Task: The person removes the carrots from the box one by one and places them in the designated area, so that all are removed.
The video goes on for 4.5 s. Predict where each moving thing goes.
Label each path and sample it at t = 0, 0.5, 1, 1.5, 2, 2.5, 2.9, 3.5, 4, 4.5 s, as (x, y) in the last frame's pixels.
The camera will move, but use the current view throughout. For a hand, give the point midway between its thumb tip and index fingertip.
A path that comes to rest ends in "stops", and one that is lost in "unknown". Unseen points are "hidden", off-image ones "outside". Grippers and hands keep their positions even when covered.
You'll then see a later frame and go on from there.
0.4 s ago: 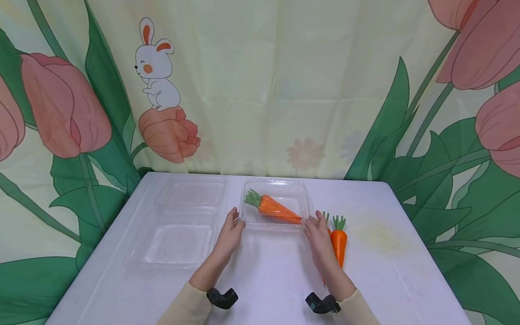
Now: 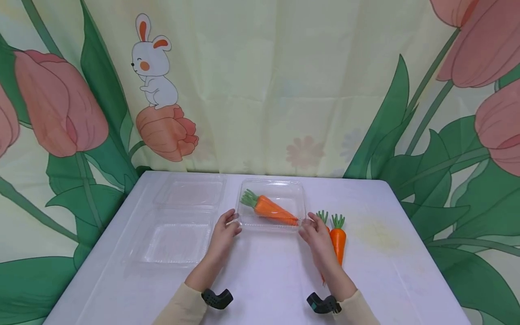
clear plastic clamshell box: (271, 206) (268, 214) (269, 216) (270, 216) (270, 215) (270, 217) (271, 225) (273, 229) stops
orange toy carrot: (271, 210) (268, 218) (269, 221) (270, 222) (270, 221) (270, 222) (270, 231) (271, 235) (273, 240) (271, 243)
orange toy carrot: (272, 206) (270, 213) (271, 216) (272, 217) (271, 216) (271, 217) (271, 224) (273, 229) (274, 231) (270, 233)
left hand: (238, 218) (237, 227) (238, 230) (238, 232) (237, 233) (231, 228) (232, 222) (236, 224) stops
right hand: (310, 219) (308, 229) (310, 235) (310, 236) (310, 236) (311, 237) (312, 244) (316, 247) (322, 228) (325, 204)

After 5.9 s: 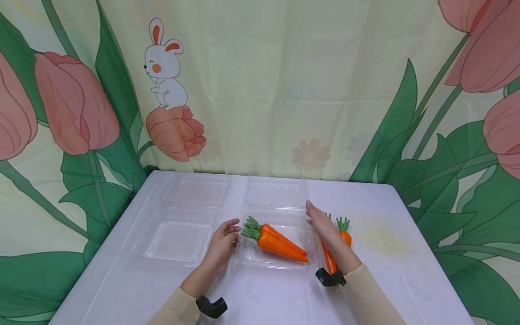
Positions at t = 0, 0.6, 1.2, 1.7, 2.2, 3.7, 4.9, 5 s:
orange toy carrot: (275, 245) (275, 245) (275, 245) (276, 244) (275, 244) (285, 223) (313, 231) (317, 234)
right hand: (310, 205) (303, 210) (278, 243) (274, 246) (277, 247) (289, 220) (319, 229) (322, 232)

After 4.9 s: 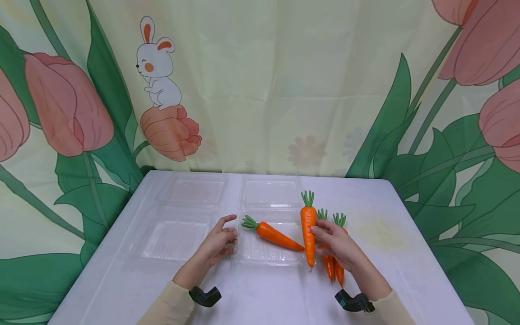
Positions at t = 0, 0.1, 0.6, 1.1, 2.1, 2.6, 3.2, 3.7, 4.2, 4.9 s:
orange toy carrot: (309, 227) (312, 231) (343, 240) (359, 250) stops
right hand: (315, 226) (318, 228) (350, 238) (366, 247) (366, 240) (350, 229) (317, 222) (292, 226) (275, 237) (267, 234)

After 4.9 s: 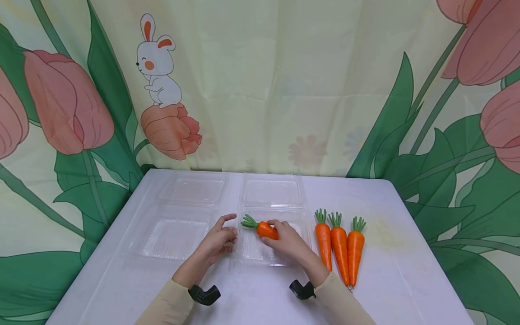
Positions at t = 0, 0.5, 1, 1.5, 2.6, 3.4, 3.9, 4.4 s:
orange toy carrot: (273, 234) (273, 234) (273, 235) (272, 233) (281, 222) (322, 233) (359, 242) (375, 251)
right hand: (266, 233) (270, 234) (270, 234) (269, 231) (283, 215) (325, 221) (367, 229) (383, 239)

